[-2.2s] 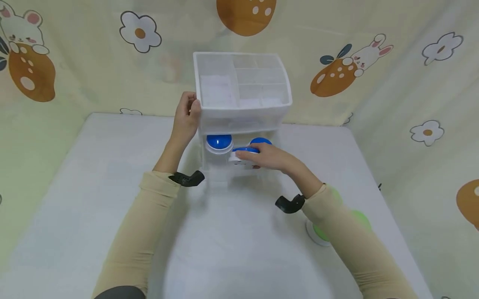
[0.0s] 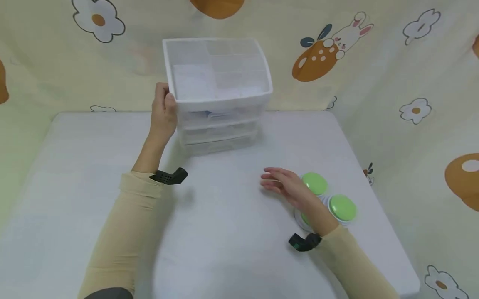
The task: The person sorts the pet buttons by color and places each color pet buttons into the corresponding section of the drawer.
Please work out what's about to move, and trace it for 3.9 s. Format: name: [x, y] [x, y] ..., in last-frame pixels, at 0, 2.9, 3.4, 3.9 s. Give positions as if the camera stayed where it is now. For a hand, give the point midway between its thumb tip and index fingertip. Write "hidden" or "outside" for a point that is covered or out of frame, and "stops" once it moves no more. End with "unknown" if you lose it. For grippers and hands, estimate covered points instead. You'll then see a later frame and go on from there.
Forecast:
green pet button: [305, 218] [229, 152] stops
green pet button: [341, 208] [341, 208] [281, 184] [224, 160]

